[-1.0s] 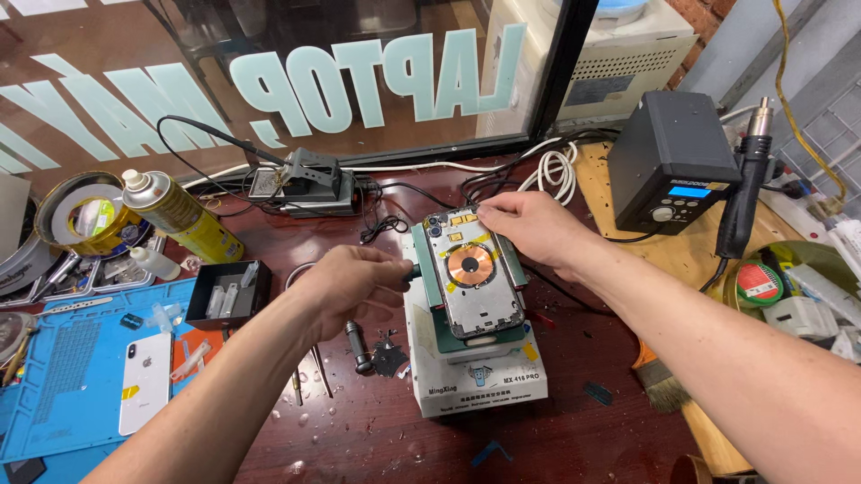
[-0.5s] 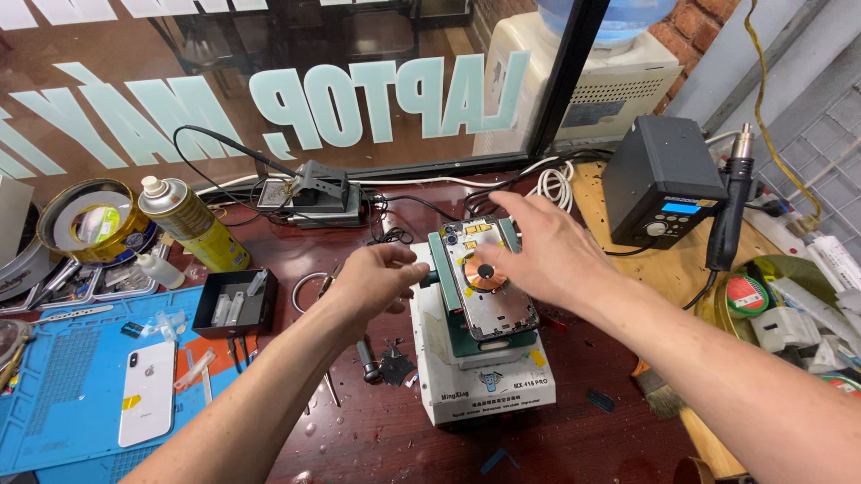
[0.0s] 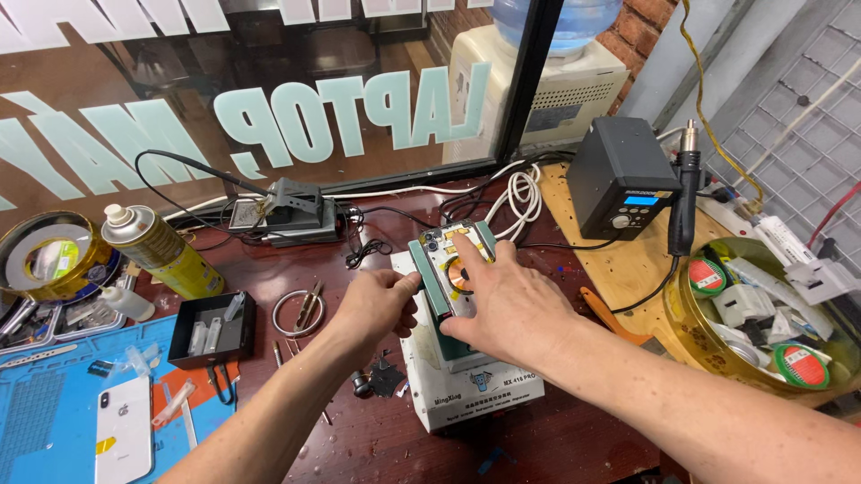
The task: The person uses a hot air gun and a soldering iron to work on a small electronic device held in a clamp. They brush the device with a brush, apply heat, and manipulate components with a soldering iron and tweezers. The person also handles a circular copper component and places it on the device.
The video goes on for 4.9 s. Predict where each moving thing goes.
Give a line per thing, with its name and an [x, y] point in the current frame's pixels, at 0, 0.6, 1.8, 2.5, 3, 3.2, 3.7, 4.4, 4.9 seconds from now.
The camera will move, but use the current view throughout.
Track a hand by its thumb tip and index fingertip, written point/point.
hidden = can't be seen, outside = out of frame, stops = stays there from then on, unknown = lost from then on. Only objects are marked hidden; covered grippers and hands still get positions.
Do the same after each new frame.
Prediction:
phone chassis with copper coil: [465, 273] [464, 270] [449, 241] [432, 205] [423, 201] [429, 202] [442, 209] [439, 215] [448, 212]
left hand: [417, 273]/[419, 299] [411, 268]/[419, 299] [395, 261]/[405, 297] [416, 177]/[449, 196] [411, 183]/[442, 189] [431, 197]/[424, 187] [425, 218]/[426, 202] [413, 192]/[421, 192] [424, 208]/[441, 197]
right hand: [448, 332]/[461, 231] [454, 321]/[462, 227] [437, 293]/[456, 198] [448, 258]/[446, 193] [440, 259]/[443, 198] [457, 232]/[455, 218] [475, 220]/[470, 212] [470, 226]/[462, 220] [476, 220]/[466, 209]

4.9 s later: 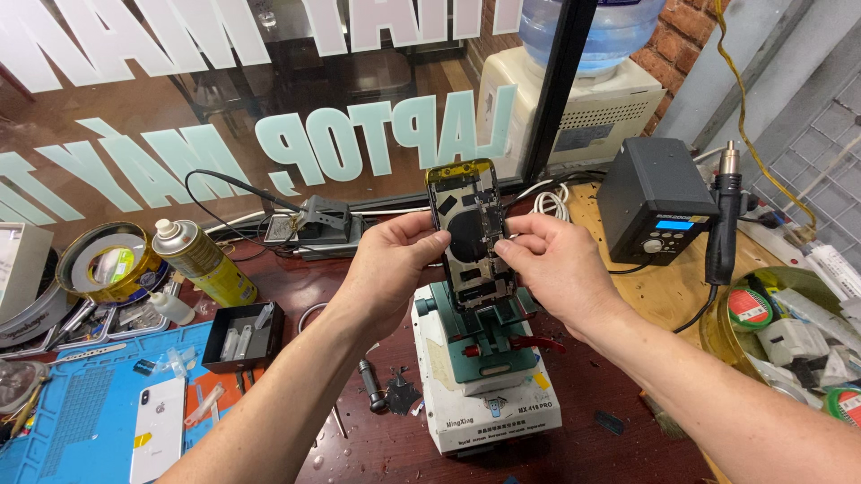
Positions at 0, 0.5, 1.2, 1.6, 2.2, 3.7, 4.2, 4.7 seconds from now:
phone chassis with copper coil: [471, 235] [476, 237] [472, 245] [467, 247] [461, 253] [452, 222] [449, 227] [440, 221]
left hand: [447, 232]/[464, 221] [465, 233]/[450, 201] [479, 220]/[463, 199] [487, 228]/[460, 204] [500, 248]/[437, 200] [450, 278]/[455, 272] [446, 286]/[451, 271] [436, 277]/[442, 270]
right hand: [499, 244]/[490, 232] [468, 272]/[456, 237] [475, 286]/[451, 256] [483, 272]/[459, 251] [502, 218]/[491, 221] [496, 263]/[482, 270] [491, 276]/[475, 273] [486, 285]/[475, 269]

